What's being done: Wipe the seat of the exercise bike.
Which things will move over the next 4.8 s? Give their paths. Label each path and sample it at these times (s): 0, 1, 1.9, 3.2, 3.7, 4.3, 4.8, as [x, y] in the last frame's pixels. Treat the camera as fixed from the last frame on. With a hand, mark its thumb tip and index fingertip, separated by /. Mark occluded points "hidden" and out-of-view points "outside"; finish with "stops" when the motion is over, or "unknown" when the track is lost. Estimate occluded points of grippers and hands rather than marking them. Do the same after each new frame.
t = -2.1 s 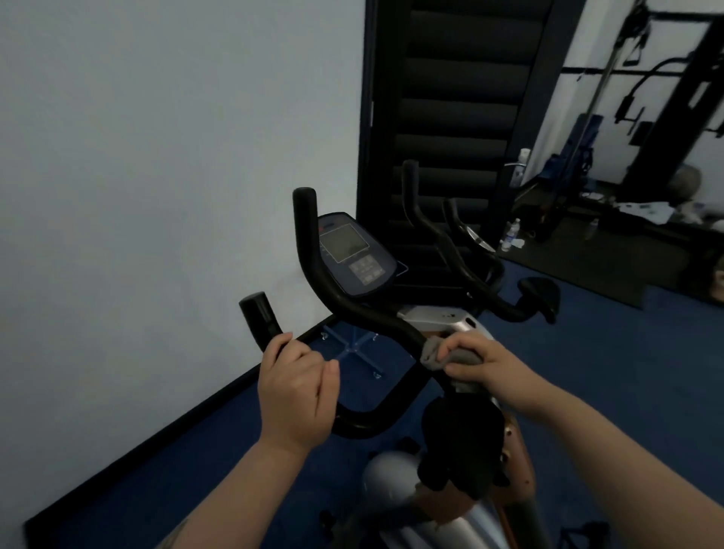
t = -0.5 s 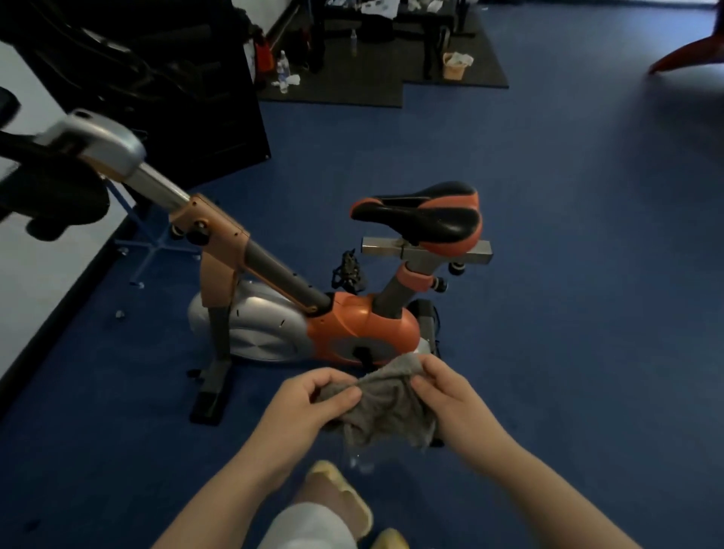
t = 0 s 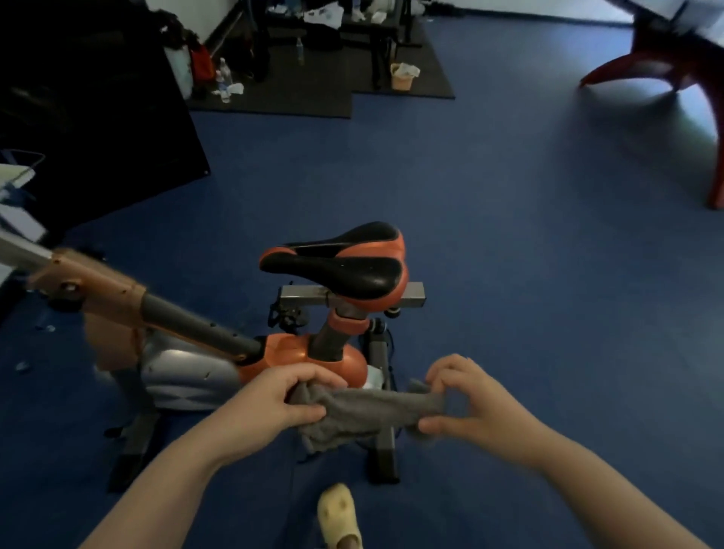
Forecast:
gray cleaning cloth: [364, 413] [555, 294] [441, 199] [267, 130] [171, 114] outside [2, 113]
left hand: [329, 409]/[349, 387] [524, 303]/[525, 296] [401, 210]/[403, 209] [242, 168]/[243, 168] [160, 158]/[158, 155] [48, 125]/[32, 117] outside
right hand: [417, 429]/[438, 415] [547, 283]/[545, 284] [432, 185]/[433, 190] [245, 126]/[246, 131] [149, 111]/[150, 109] [53, 87]/[38, 98] outside

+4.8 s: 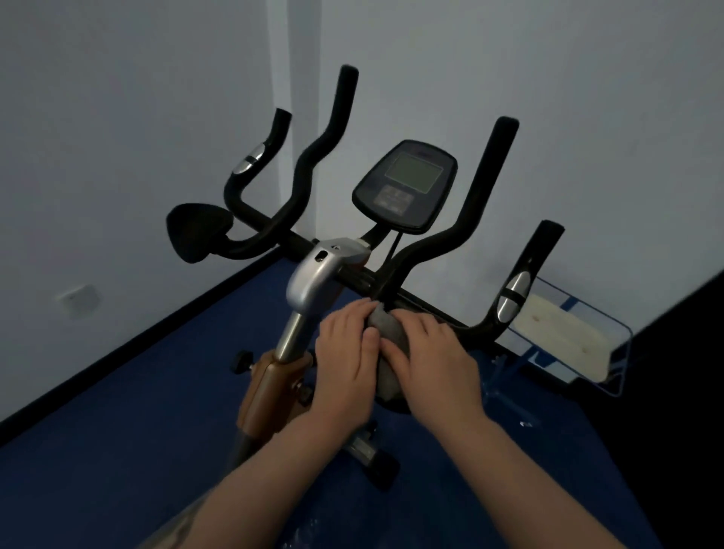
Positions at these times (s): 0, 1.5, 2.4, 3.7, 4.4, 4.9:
gray cleaning cloth: [388, 345] [411, 352] [419, 343] [416, 348] [419, 349] [420, 362]
left hand: [368, 326]/[379, 306] [371, 327]/[395, 330] [374, 328]/[394, 323] [378, 320]/[391, 335] stops
right hand: [378, 336]/[390, 306] [427, 341]/[436, 323] [435, 324]/[432, 334] [430, 339]/[429, 342] [439, 337]/[445, 340] [436, 351]/[444, 370]

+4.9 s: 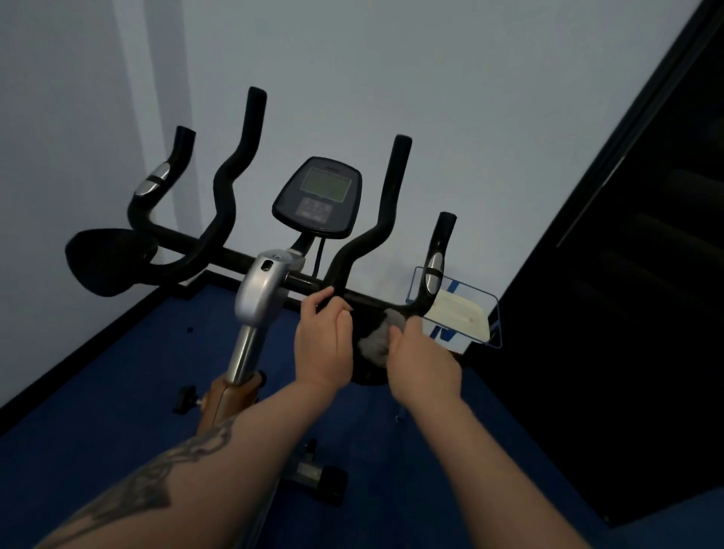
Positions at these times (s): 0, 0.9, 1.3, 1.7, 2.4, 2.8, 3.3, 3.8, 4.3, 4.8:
gray cleaning cloth: [382, 338] [377, 338] [377, 336] [376, 331] [377, 331] [371, 341] [374, 317] [374, 315] [373, 313] [377, 326]
left hand: [341, 311]/[352, 321] [343, 312]/[357, 320] [344, 312]/[360, 323] [345, 312]/[362, 321] [344, 313]/[363, 312] [338, 313]/[362, 309] [341, 311]/[360, 310] [339, 312]/[359, 321] [337, 313]/[353, 317] [337, 310]/[354, 309]
right hand: [394, 324]/[402, 340] [385, 326]/[395, 321] [376, 335]/[399, 313] [362, 332]/[399, 299] [380, 342]/[377, 313] [361, 375]/[350, 358] [389, 333]/[377, 318] [387, 309]/[390, 306] [387, 301]/[390, 308] [385, 312]/[386, 322]

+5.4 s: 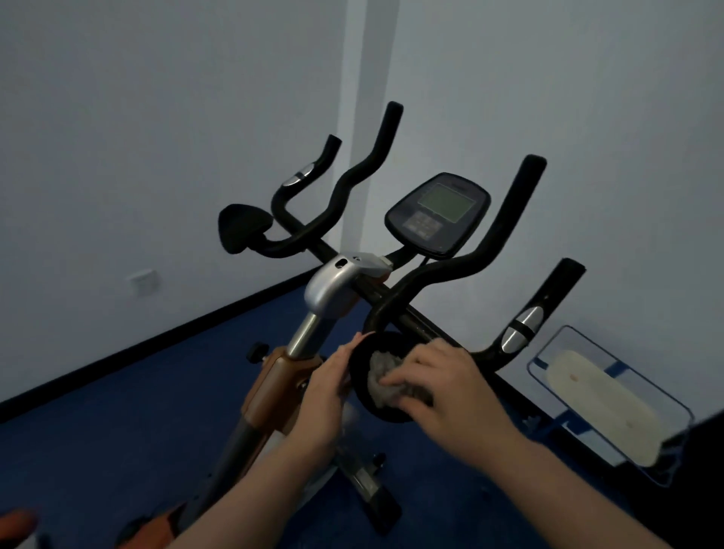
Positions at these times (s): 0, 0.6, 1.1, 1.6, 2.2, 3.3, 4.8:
gray cleaning cloth: [388, 379] [387, 351] [390, 351] [395, 389] [406, 319] [384, 299] [392, 273]
left hand: [348, 348]/[375, 336] [348, 347]/[375, 338] [355, 334]/[377, 332] [336, 319]/[373, 333] [359, 331]/[366, 328] [366, 300]/[370, 285] [394, 322]/[374, 308]
right hand: [393, 400]/[386, 383] [385, 351]/[376, 333] [386, 374]/[376, 357] [356, 412]/[341, 396] [404, 328]/[396, 315] [379, 311]/[361, 304] [386, 271]/[376, 267]

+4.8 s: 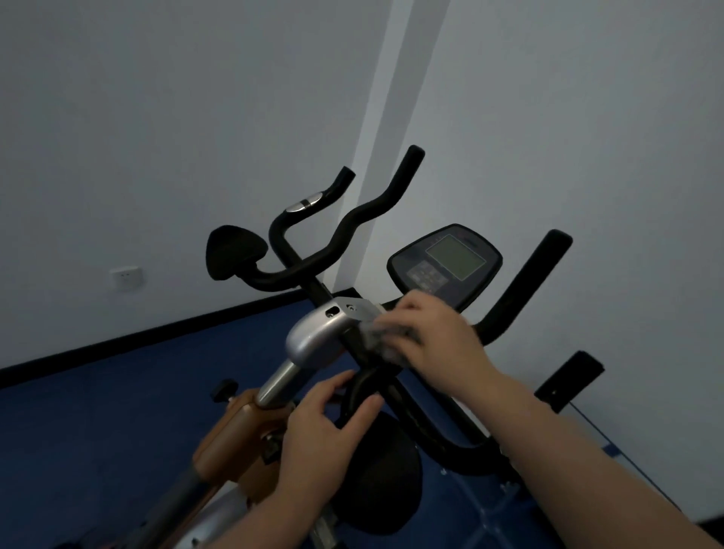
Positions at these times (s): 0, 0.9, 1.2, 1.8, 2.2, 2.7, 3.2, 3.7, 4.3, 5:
gray cleaning cloth: [387, 338] [363, 387] [399, 338] [446, 339] [461, 328] [391, 349] [399, 379] [390, 346] [358, 385] [360, 374]
left hand: [380, 402]/[360, 375] [386, 428]/[363, 385] [372, 383]/[361, 347] [394, 339]/[402, 345] [395, 343]/[405, 348] [353, 355]/[374, 360] [336, 363]/[362, 365] [330, 409]/[353, 400] [334, 409]/[334, 383] [352, 394]/[351, 381]
right hand: [380, 335]/[369, 328] [356, 382]/[343, 372] [392, 330]/[391, 320] [443, 352]/[433, 340] [452, 324]/[454, 321] [382, 339]/[379, 337] [381, 349]/[377, 349] [382, 335]/[380, 333] [344, 379]/[333, 365] [363, 347]/[357, 343]

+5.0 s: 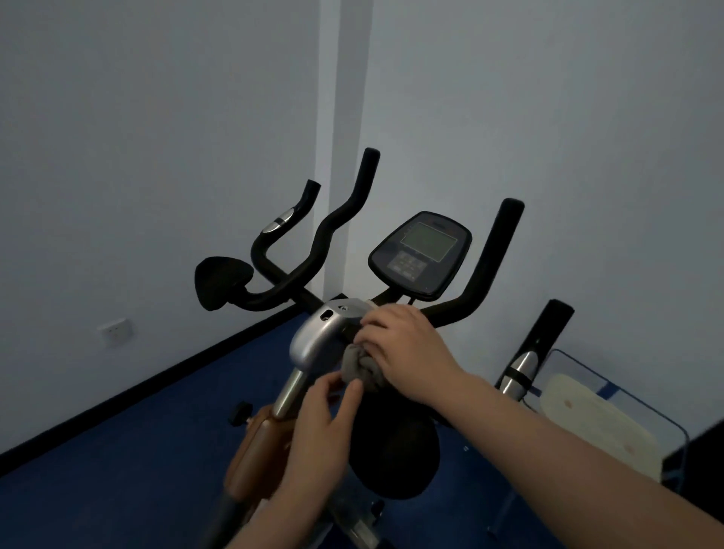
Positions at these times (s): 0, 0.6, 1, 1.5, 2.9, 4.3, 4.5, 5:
gray cleaning cloth: [363, 364] [379, 368] [371, 355] [389, 375] [394, 352] [377, 354] [380, 353] [382, 349]
left hand: [360, 383]/[357, 373] [346, 401]/[357, 405] [347, 399]/[359, 406] [347, 398]/[361, 407] [394, 345]/[365, 345] [382, 375]/[383, 377] [387, 348]/[374, 351] [389, 355]/[358, 349]
right hand: [361, 339]/[355, 338] [355, 360]/[341, 362] [337, 366]/[331, 361] [331, 393]/[337, 399] [416, 423]/[411, 416] [420, 417]/[411, 411] stops

